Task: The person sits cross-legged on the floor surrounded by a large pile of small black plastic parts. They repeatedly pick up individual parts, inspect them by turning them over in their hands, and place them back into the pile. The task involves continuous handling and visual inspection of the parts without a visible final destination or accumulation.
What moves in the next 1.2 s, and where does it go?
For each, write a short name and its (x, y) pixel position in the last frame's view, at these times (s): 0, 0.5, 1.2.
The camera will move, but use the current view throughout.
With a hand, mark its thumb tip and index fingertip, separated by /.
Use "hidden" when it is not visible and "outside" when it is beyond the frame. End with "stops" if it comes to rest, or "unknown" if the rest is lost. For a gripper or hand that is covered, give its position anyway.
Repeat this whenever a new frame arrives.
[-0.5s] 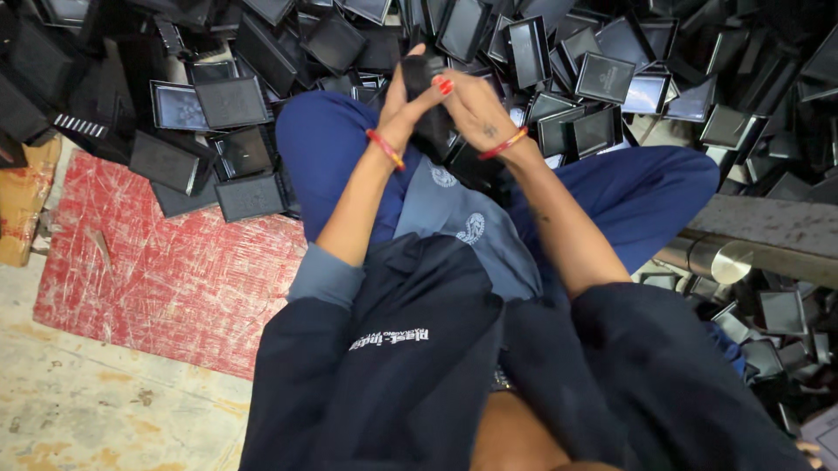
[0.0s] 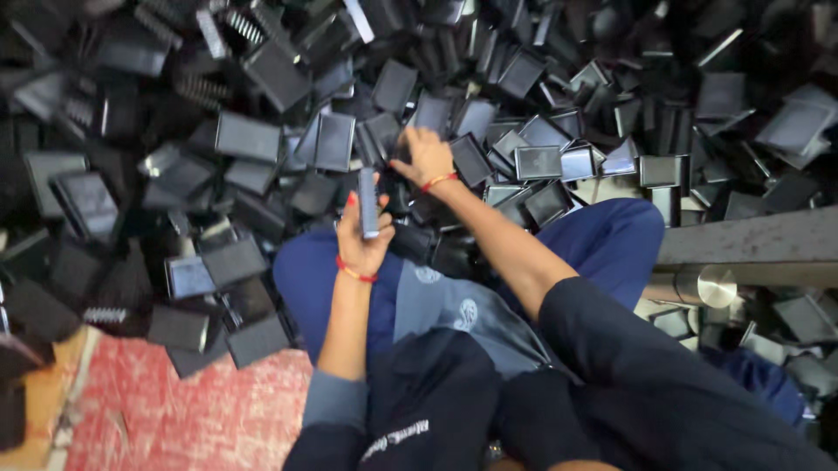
black plastic part with ribbed edge: (368, 203) (363, 233) (396, 237)
black rectangular plastic cover: hidden (406, 177) (413, 228)
left hand: (355, 201)/(374, 185) (338, 205)/(369, 174) (371, 209)/(405, 198)
right hand: (392, 163)/(401, 142) (427, 199)/(423, 164) (427, 228)/(431, 197)

